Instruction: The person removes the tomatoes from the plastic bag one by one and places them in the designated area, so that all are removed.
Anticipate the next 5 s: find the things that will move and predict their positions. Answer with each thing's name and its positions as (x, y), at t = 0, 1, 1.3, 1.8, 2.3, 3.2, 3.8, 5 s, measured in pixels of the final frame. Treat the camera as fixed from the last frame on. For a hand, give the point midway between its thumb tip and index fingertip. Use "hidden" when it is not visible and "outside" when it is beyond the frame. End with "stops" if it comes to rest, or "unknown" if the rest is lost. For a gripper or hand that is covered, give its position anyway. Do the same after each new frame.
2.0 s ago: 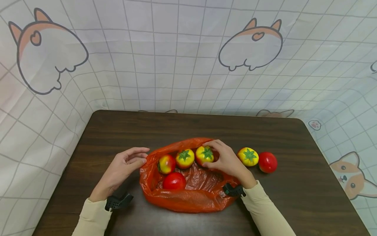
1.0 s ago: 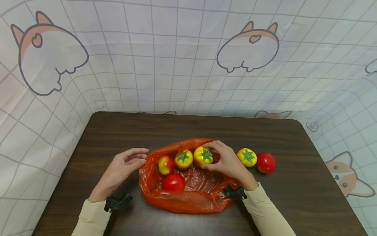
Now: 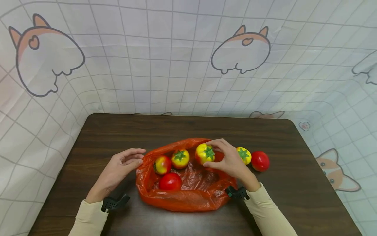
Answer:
yellow-red tomato with green stem: (204, 154) (222, 156) (227, 155) (241, 154) (257, 150) (278, 153) (285, 156) (283, 162)
right hand: (204, 154) (220, 155) (225, 154) (238, 152) (253, 149) (272, 151) (279, 154) (276, 159)

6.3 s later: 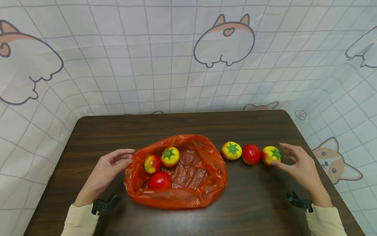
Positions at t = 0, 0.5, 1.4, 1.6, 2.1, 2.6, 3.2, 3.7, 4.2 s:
right hand: (271, 152) (263, 149) (231, 143) (222, 143) (204, 141) (184, 144) (172, 151) (170, 154) (167, 155)

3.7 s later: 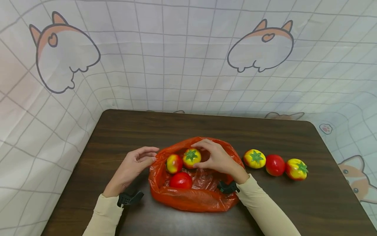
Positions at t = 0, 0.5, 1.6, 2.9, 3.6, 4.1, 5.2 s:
yellow-red tomato with green stem: (192, 158) (191, 159) (195, 159) (213, 160) (233, 164) (243, 168) (259, 179)
right hand: (192, 155) (189, 156) (194, 157) (213, 159) (232, 163) (242, 166) (258, 176)

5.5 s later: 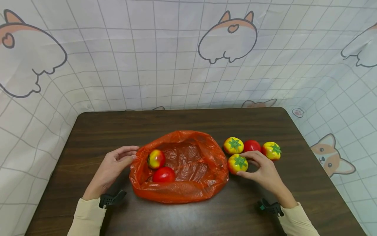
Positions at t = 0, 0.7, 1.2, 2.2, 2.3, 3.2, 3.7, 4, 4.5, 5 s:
yellow-red tomato with green stem: (156, 159) (156, 159) (156, 159) (156, 159) (156, 159) (156, 159) (156, 159) (160, 155) stops
right hand: (236, 163) (234, 163) (237, 161) (223, 149) (218, 148) (180, 155) (170, 163) (166, 166) (167, 163) (165, 172)

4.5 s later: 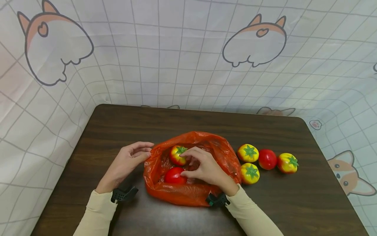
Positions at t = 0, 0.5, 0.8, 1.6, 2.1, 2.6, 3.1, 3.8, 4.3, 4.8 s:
red tomato with yellow underside: (176, 176) (176, 176) (176, 178) (179, 177) (186, 172) (191, 167) (198, 163) (212, 159) (226, 159) (244, 159)
right hand: (180, 164) (177, 172) (178, 175) (183, 174) (190, 170) (195, 165) (201, 160) (217, 156) (230, 157) (248, 156)

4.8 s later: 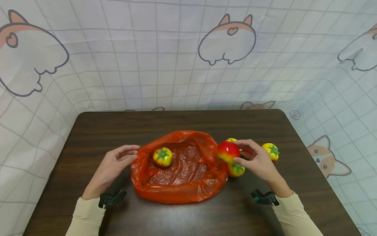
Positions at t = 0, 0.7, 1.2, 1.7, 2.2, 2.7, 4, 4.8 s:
red tomato with yellow underside: (228, 152) (246, 153) (254, 158) (259, 165) (257, 169) (255, 170) stops
right hand: (232, 149) (248, 150) (256, 155) (259, 162) (258, 166) (255, 167) (236, 149) (199, 143)

